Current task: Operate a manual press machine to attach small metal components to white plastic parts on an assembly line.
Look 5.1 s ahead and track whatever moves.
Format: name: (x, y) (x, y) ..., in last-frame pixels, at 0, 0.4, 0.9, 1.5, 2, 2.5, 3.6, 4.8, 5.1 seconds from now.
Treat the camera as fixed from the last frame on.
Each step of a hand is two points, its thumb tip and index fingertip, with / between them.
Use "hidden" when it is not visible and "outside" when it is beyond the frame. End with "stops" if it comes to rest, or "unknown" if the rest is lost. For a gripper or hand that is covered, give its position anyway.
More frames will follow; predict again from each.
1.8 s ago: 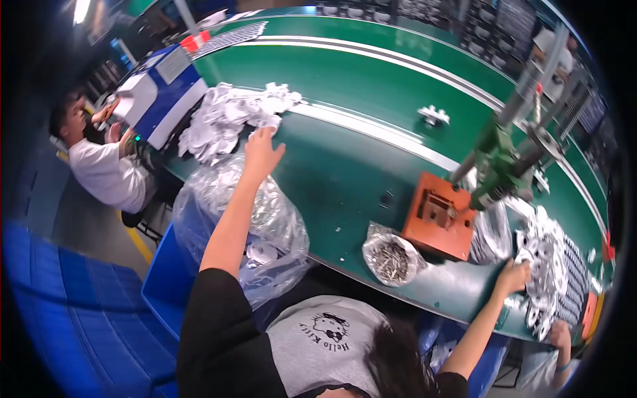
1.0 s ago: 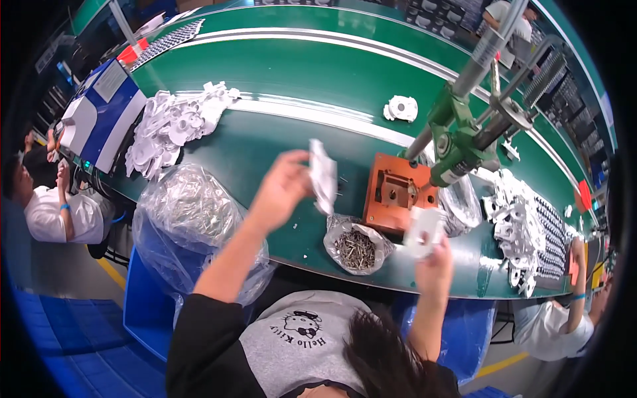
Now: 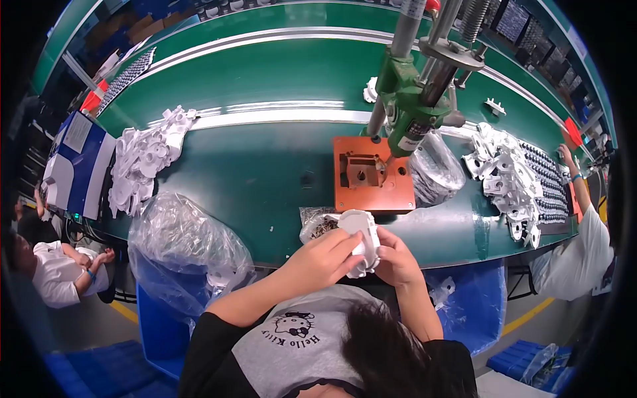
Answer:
white plastic housing with tube: (355, 237) (386, 217) (377, 168) (379, 168) (370, 167) (367, 169) (363, 170) stops
white plastic plate with pegs: (370, 249) (394, 235) (386, 177) (382, 183) (385, 180) (382, 180) (378, 182) stops
small black washer: hidden hidden hidden hidden hidden (394, 166) (384, 170) stops
left hand: (358, 256)/(360, 233) (364, 245)/(380, 225) (370, 186)/(371, 178) (364, 185)/(366, 177) (364, 189)/(370, 179) (374, 200)/(370, 184) (366, 187)/(370, 180) stops
right hand: (378, 245)/(358, 223) (408, 211)/(379, 211) (408, 136)/(413, 131) (410, 137)/(409, 137) (415, 154)/(417, 157) (399, 162)/(400, 156) (354, 246)/(352, 239) (395, 159)/(399, 159) (389, 162)/(399, 156)

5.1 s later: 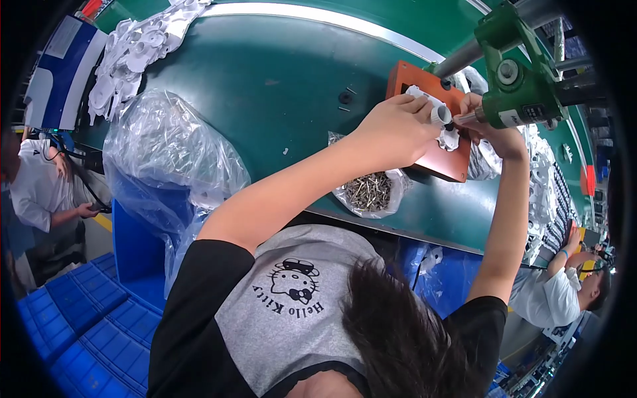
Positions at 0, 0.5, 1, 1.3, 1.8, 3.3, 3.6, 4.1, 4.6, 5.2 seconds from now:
white plastic housing with tube: (438, 116) (443, 119) (413, 102) (432, 113) (395, 43) (476, 39) stops
white plastic plate with pegs: (448, 138) (453, 141) (425, 123) (440, 136) (382, 60) (468, 45) stops
white plastic housing with tube: hidden hidden hidden hidden hidden (403, 154) (422, 130) (444, 125) (437, 117) (437, 115)
white plastic plate with pegs: hidden hidden hidden hidden hidden (412, 159) (424, 149) (454, 144) (446, 136) (447, 137)
press lever with red knob: (558, 45) (558, 45) (560, 154) (566, 215) (562, 37) stops
small black washer: (449, 126) (455, 129) (428, 112) (448, 125) hidden hidden hidden hidden hidden hidden
left hand: (424, 139)/(429, 127) (425, 142)/(432, 131) (402, 128)/(406, 116) (422, 131)/(430, 109) (407, 54)/(385, 33) (379, 173)/(394, 135) (401, 157)/(391, 114) (421, 136)/(431, 128) (420, 137)/(423, 128) (427, 143)/(426, 131)
right hand: (457, 119)/(469, 118) (522, 76)/(510, 70) (592, 165)/(598, 152) (539, 306)/(545, 275) (556, 121)/(559, 110) (419, 166)/(417, 133) (422, 165)/(426, 142) (489, 127)/(488, 123) (475, 102)/(478, 99) (452, 131)/(455, 124)

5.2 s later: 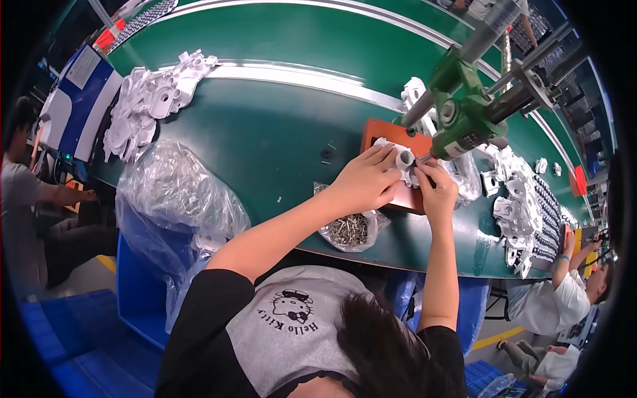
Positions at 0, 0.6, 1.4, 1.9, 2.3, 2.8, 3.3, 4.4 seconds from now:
right hand: (418, 170)/(420, 164) (417, 171)/(417, 164) (351, 248)/(350, 240) (350, 245)/(347, 240) (349, 244)/(348, 241) (415, 199)/(416, 198) (426, 164)/(427, 159) (424, 162)/(426, 160)

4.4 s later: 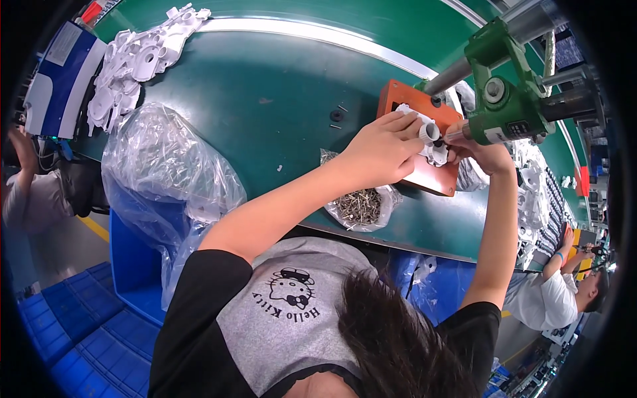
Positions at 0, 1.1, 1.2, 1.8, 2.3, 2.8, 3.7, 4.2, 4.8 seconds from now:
white plastic housing with tube: (427, 132) (435, 137) (438, 138) (466, 153) hidden hidden (440, 12) stops
press lever with red knob: (549, 52) (582, 118) (566, 192) (567, 85) (559, 51) stops
left hand: (412, 157)/(414, 146) (428, 160)/(434, 152) (416, 155)/(422, 146) (415, 138)/(426, 111) (356, 18)/(364, 6) (297, 157)/(293, 101) (332, 217)/(336, 206) (329, 203)/(334, 192) (336, 217)/(336, 205)

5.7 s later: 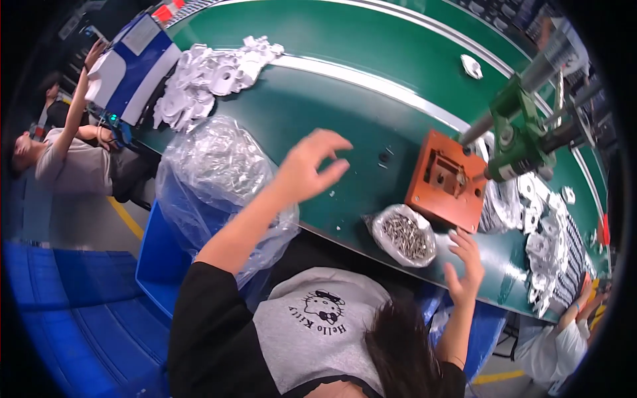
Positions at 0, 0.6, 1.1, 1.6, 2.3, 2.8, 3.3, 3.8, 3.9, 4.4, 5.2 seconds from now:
white plastic housing with tube: hidden (236, 86) (266, 85) (416, 220) (416, 197) (452, 171) (460, 174) stops
white plastic plate with pegs: hidden (531, 225) (532, 211) (448, 251) (427, 214) (461, 190) (468, 194) (463, 196) stops
small black washer: hidden hidden hidden hidden hidden hidden hidden hidden hidden (484, 188) (466, 186)
left hand: (341, 163)/(342, 143) (232, 94)/(233, 85) (261, 88)/(261, 86) (395, 222)/(409, 205) (406, 231)/(399, 188) (437, 186)/(445, 180) (446, 191)/(455, 186) (440, 199)/(445, 186) stops
right hand: (448, 262)/(453, 248) (530, 224)/(535, 219) (521, 189)/(529, 185) (482, 243)/(465, 219) (432, 220)/(434, 202) (423, 241)/(427, 232) (419, 243)/(420, 237) (501, 179)/(502, 174) (495, 160)/(496, 156) (488, 187)/(488, 177) (450, 223)/(454, 216)

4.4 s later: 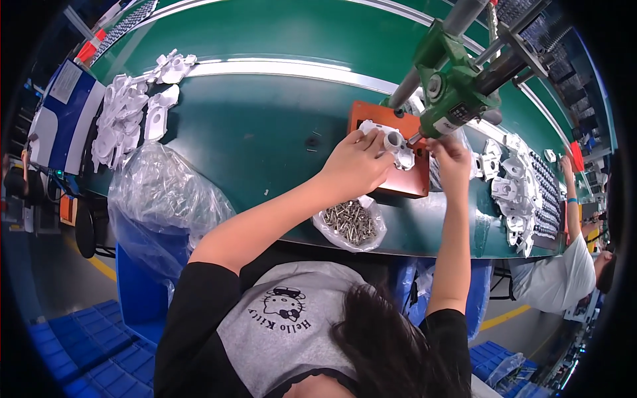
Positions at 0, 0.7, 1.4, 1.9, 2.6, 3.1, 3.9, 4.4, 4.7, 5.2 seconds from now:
white plastic housing with tube: (391, 140) (393, 141) (393, 140) (393, 140) (393, 140) (392, 140) (397, 143) (391, 142) (388, 142) (357, 80)
white plastic plate with pegs: (404, 158) (406, 160) (404, 160) (405, 159) (405, 160) (404, 160) (408, 162) (404, 160) (401, 160) (357, 97)
press lever with red knob: (493, 28) (493, 28) (493, 28) (493, 28) (493, 28) (493, 28) (493, 28) (516, 189) (528, 187) (491, 28)
small black washer: (428, 145) (405, 148) (403, 148) (405, 148) (403, 148) (403, 149) (407, 151) (403, 149) (402, 149) hidden
left hand: (383, 163)/(379, 155) (385, 167)/(382, 154) (383, 167)/(382, 155) (384, 168)/(384, 155) (384, 168)/(383, 154) (384, 164)/(382, 156) (386, 171)/(387, 159) (378, 166)/(378, 154) (380, 156)/(382, 130) (359, 85)/(345, 73)
right hand: (432, 143)/(430, 133) (397, 191)/(398, 182) (361, 225)/(361, 219) (412, 181)/(407, 179) (414, 145)/(414, 139) (412, 144)/(414, 142) (508, 86)/(510, 75) (541, 268)/(537, 258) (551, 247)/(546, 244) (489, 127)/(497, 125)

